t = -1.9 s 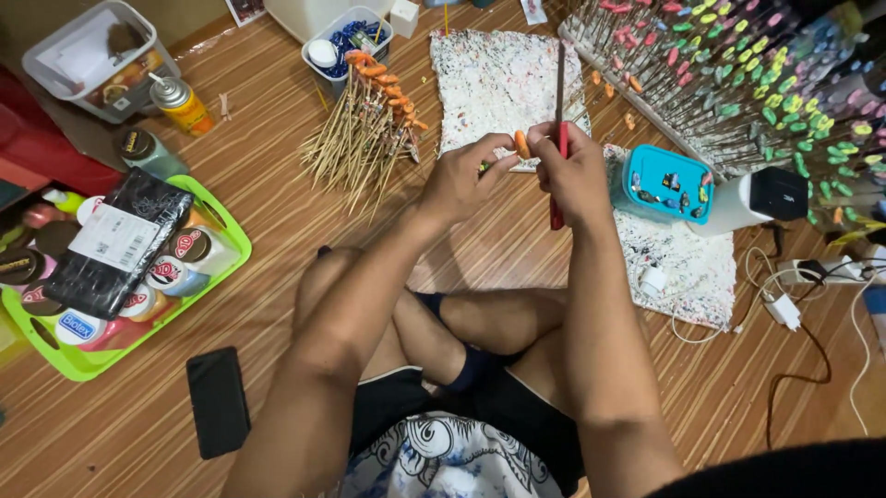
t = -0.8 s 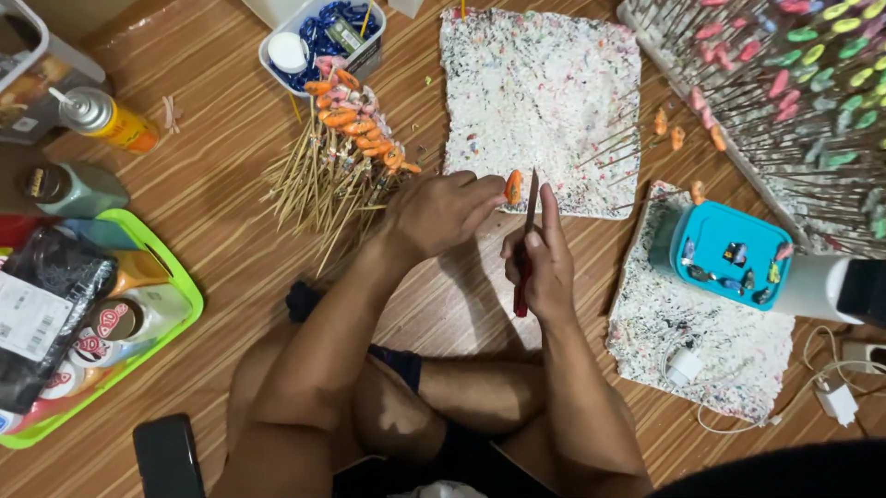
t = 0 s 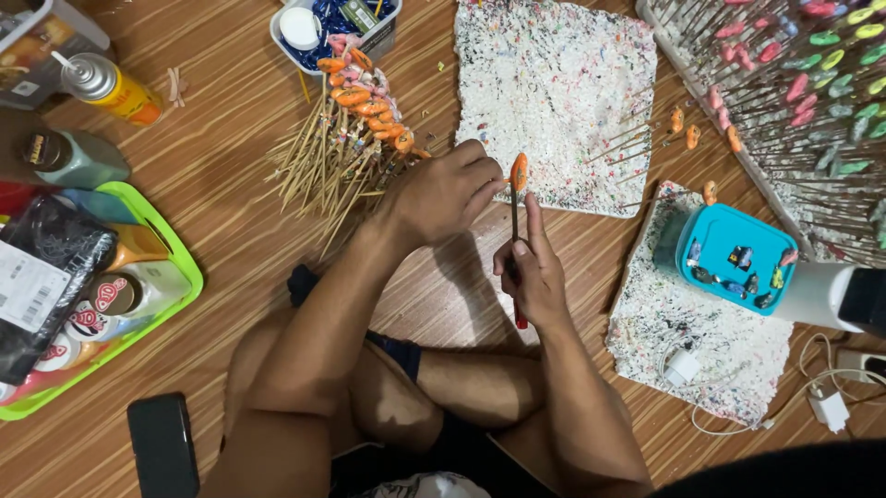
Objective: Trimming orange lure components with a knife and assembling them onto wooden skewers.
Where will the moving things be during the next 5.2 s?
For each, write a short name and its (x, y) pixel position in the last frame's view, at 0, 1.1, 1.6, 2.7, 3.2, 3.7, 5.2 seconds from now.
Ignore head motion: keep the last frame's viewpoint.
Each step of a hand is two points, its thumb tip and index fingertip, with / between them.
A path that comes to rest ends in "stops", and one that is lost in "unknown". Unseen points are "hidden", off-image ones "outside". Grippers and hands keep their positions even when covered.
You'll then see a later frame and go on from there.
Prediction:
red-handled utility knife: (516, 249) (520, 246) (536, 232) (515, 238) (514, 238) (515, 237) (553, 225)
orange lure on wooden skewer: (519, 173) (523, 169) hidden (525, 180) (521, 170) (515, 166) (535, 202)
left hand: (494, 188)/(496, 181) (502, 184)/(495, 185) (515, 219)/(513, 218) (493, 176)/(483, 195) (489, 174)/(479, 187) (483, 183)/(476, 189) (509, 213)/(525, 205)
right hand: (522, 244)/(532, 195) (529, 236)/(549, 183) (546, 213)/(570, 164) (525, 223)/(547, 177) (523, 226)/(545, 177) (523, 226)/(543, 176) (541, 220)/(540, 194)

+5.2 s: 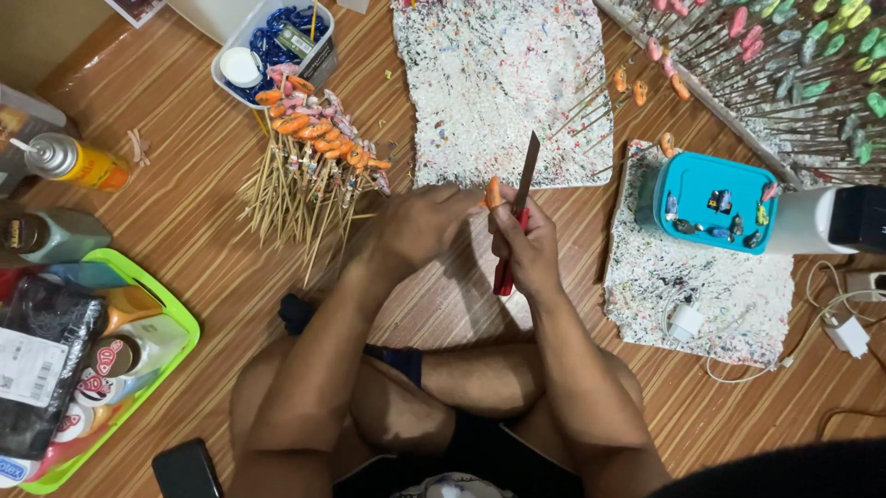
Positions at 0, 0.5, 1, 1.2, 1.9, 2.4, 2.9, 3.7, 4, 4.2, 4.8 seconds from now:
red-handled utility knife: (518, 213) (513, 216) (516, 215) (511, 217) (523, 215) (524, 216) (531, 214) (533, 215) stops
orange lure on wooden skewer: (493, 194) (492, 202) (496, 203) (496, 206) (504, 202) (505, 203) (514, 202) (508, 207) stops
left hand: (465, 210)/(480, 200) (476, 223)/(480, 214) (480, 223)/(483, 222) (483, 226)/(481, 225) (486, 220)/(485, 213) (481, 212)/(480, 205) (486, 219)/(498, 202) (487, 219)/(496, 208) (500, 218)/(504, 217) (489, 230)/(487, 223) (486, 225)/(494, 210)
right hand: (505, 210)/(500, 184) (495, 216)/(488, 192) (498, 213)/(493, 183) (496, 212)/(484, 193) (500, 211)/(496, 187) (500, 216)/(502, 188) (520, 211)/(513, 182) (522, 209)/(511, 201) (524, 212)/(516, 204) (521, 216)/(516, 210) (520, 208)/(513, 193)

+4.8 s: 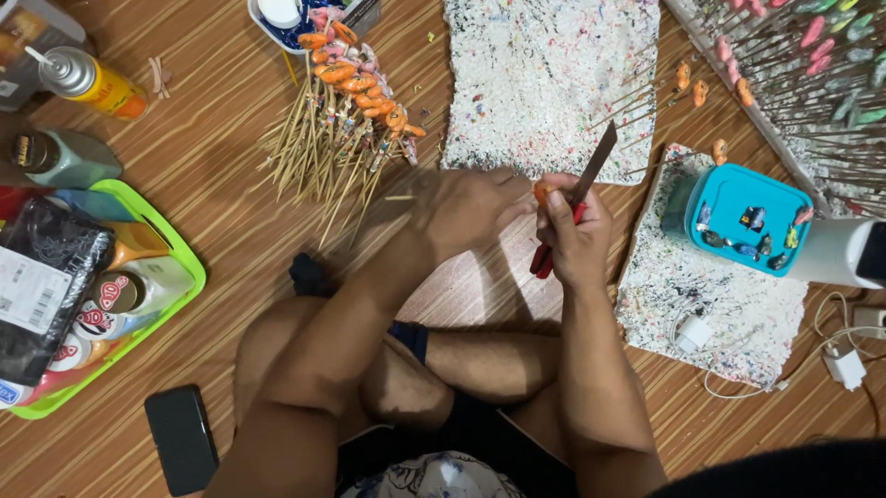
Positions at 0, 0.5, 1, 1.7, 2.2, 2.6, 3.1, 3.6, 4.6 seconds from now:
red-handled utility knife: (574, 202) (532, 224) (513, 223) (513, 223) (527, 206) (528, 203) (518, 206) (512, 218) (516, 215)
orange lure on wooden skewer: (541, 192) (520, 154) (519, 150) (519, 144) (544, 182) (538, 176) (531, 169) (517, 142) (523, 147)
left hand: (520, 205)/(530, 190) (493, 166)/(489, 161) (496, 164)/(487, 162) (493, 163)/(482, 166) (512, 199)/(506, 185) (506, 185)/(507, 183) (492, 174)/(495, 163) (480, 157)/(483, 145) (490, 158)/(490, 151)
right hand: (557, 191)/(551, 175) (547, 220)/(555, 163) (524, 214)/(536, 163) (526, 211)/(537, 162) (543, 189)/(561, 147) (546, 189)/(565, 149) (532, 189)/(549, 145) (522, 202)/(539, 157) (527, 203)/(543, 157)

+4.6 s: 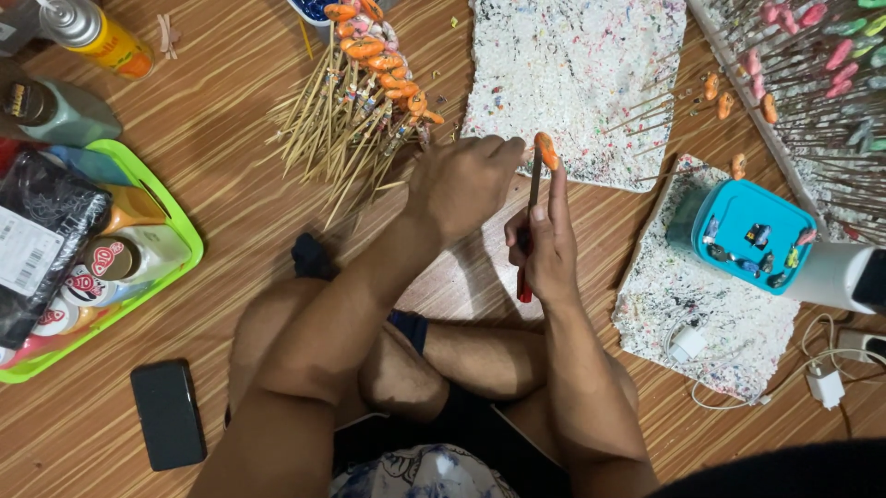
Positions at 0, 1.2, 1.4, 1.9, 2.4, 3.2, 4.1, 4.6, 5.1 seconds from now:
red-handled utility knife: (530, 219) (541, 211) (539, 210) (538, 214) (562, 208) (594, 199) (605, 184) (562, 179) (563, 178)
orange lure on wooden skewer: (545, 151) (560, 170) (559, 162) (553, 167) (545, 168) (566, 182) (412, 36) (346, 21) (351, 33)
left hand: (511, 159)/(511, 152) (510, 183)/(515, 176) (509, 182)/(511, 175) (506, 168)/(517, 160) (513, 169)/(515, 164) (537, 191)/(534, 183) (382, 84)/(392, 63) (328, 60)/(332, 33) (349, 70)/(348, 23)
right hand: (543, 208)/(562, 162) (553, 200)/(577, 154) (552, 200)/(577, 155) (550, 201)/(568, 155) (575, 194)/(573, 152) (582, 186)/(576, 170) (574, 190)/(595, 146) (532, 190)/(562, 138) (543, 187)/(554, 149)

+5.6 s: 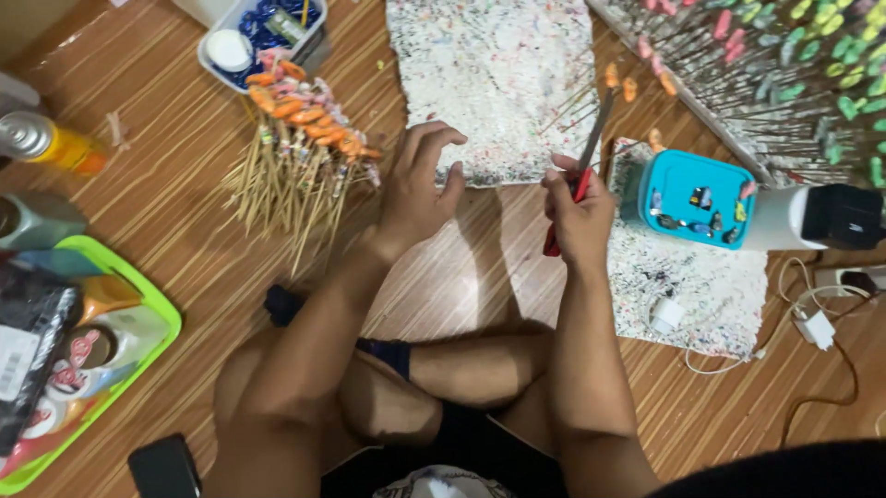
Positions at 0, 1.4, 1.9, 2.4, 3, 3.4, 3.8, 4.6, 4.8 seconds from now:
red-handled utility knife: (580, 174) (675, 149) (540, 180) (538, 179) (490, 219) (473, 234) stops
orange lure on wooden skewer: (655, 140) (673, 118) (534, 148) (508, 172) (458, 167) (450, 162) (446, 157) (447, 158) (454, 162)
left hand: (457, 164)/(465, 140) (562, 194)/(556, 153) (487, 200)/(498, 178) (451, 207)/(466, 186) (447, 186)/(448, 174) (436, 182)/(440, 167) (428, 177)/(428, 169) (426, 177)/(429, 175) (433, 184)/(430, 185)
right hand: (551, 176)/(558, 161) (646, 138)/(652, 138) (507, 182)/(512, 180) (521, 173)/(517, 171) (494, 216)/(489, 174) (479, 229)/(478, 179) (471, 232)/(471, 181) (474, 229)/(474, 178) (475, 224)/(478, 172)

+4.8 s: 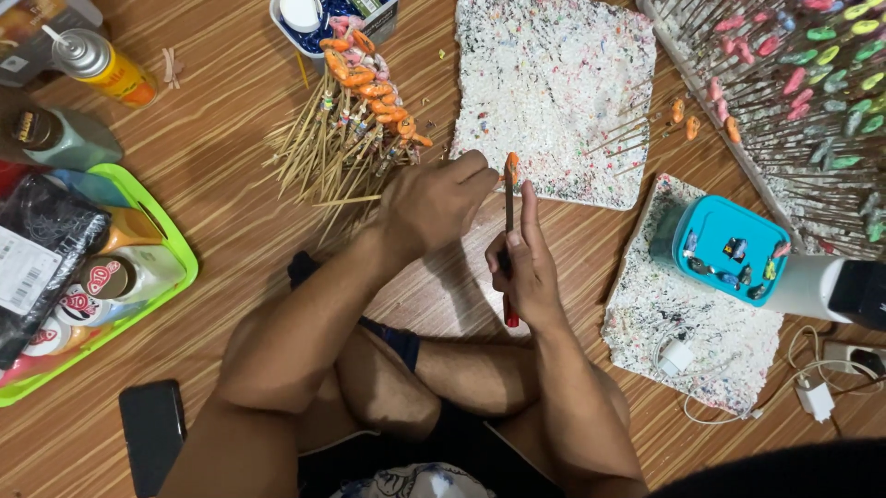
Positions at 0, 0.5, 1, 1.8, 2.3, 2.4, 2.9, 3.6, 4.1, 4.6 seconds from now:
red-handled utility knife: (509, 246) (522, 229) (515, 228) (506, 234) (507, 235) (507, 235) (540, 220) stops
orange lure on wooden skewer: (512, 169) hidden hidden (509, 166) (505, 163) (505, 164) (527, 195) (529, 208) stops
left hand: (486, 186)/(482, 187) (503, 206)/(502, 206) (498, 193)/(494, 194) (482, 178)/(468, 184) (474, 179)/(461, 186) (476, 178)/(461, 184) (505, 206)/(512, 198) (511, 224)/(519, 211) (515, 229)/(510, 222) (512, 226)/(528, 212)
right hand: (518, 234)/(531, 183) (534, 216)/(551, 167) (527, 217)/(546, 170) (513, 223)/(531, 176) (514, 226)/(531, 178) (514, 226)/(531, 178) (544, 211)/(541, 178) (529, 216)/(523, 197) (530, 216)/(523, 194) (544, 210)/(526, 209)

